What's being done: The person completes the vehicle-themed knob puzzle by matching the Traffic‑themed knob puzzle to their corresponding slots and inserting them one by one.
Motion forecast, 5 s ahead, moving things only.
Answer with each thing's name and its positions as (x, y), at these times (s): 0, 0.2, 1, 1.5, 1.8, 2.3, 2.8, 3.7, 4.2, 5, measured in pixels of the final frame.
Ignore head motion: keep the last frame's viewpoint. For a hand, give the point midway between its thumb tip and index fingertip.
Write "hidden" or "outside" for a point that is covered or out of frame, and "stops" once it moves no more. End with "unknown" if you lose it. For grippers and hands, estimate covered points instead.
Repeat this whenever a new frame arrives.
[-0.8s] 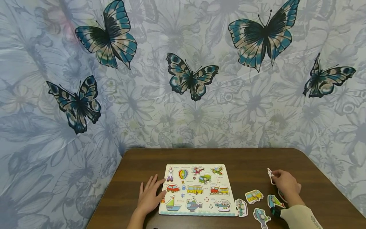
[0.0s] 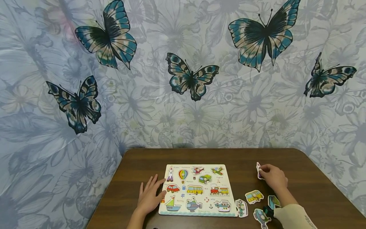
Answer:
white and purple rocket puzzle piece: (260, 171) (254, 169) (231, 169) (215, 170) (208, 172) (195, 171) (185, 172) (172, 174) stops
right hand: (262, 170) (256, 169) (231, 168) (214, 171) (207, 172) (194, 171) (183, 172) (171, 174) (169, 175) (168, 177)

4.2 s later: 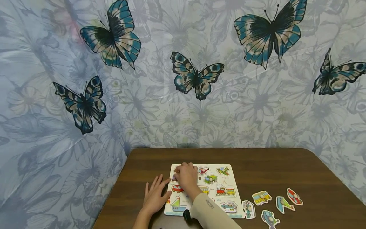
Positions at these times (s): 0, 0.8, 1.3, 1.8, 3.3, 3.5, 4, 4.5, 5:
right hand: (174, 175) (173, 177) (176, 176) (194, 181) (262, 198) stops

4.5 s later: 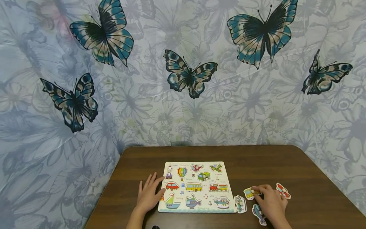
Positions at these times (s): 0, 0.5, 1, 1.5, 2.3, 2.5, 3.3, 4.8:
yellow bus puzzle piece: (253, 192) (253, 192) (253, 190) (243, 189) (214, 186) (208, 186) (195, 187) (194, 187)
right hand: (254, 194) (254, 193) (255, 192) (244, 191) (214, 187) (208, 186) (196, 188) (196, 190)

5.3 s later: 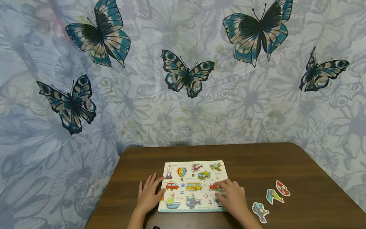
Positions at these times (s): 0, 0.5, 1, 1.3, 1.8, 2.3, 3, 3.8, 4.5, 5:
white ship puzzle piece: (240, 202) (240, 202) (241, 203) (241, 204) (241, 203) (228, 199) (222, 201) stops
right hand: (214, 192) (237, 199) (241, 204) (242, 205) (242, 205) (231, 201) (222, 205) (221, 205) (246, 188) (270, 190)

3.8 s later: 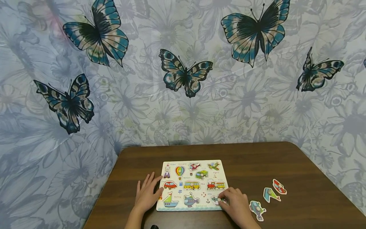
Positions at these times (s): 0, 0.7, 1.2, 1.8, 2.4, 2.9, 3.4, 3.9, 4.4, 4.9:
green and blue sailboat puzzle piece: (271, 195) (271, 195) (271, 195) (270, 196) (270, 195) (265, 192) (248, 188) (232, 186) (216, 188) (200, 193)
right hand: (219, 204) (243, 187) (267, 189) (270, 195) (270, 196) (265, 191) (248, 190) (232, 189) (215, 191) (197, 196)

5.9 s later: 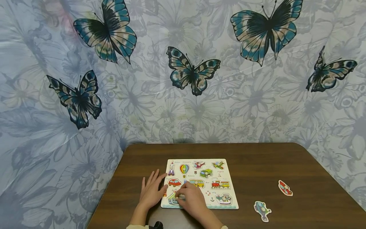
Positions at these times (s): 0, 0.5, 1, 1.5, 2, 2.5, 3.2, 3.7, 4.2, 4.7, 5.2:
red car puzzle piece: (285, 188) (285, 188) (285, 188) (285, 188) (285, 188) (285, 188) (285, 188) (281, 188) (281, 190) (279, 190) (270, 182)
right hand: (175, 201) (171, 201) (172, 202) (173, 199) (197, 189) (238, 177) (282, 180) (283, 188) (282, 189) (281, 191) (273, 186)

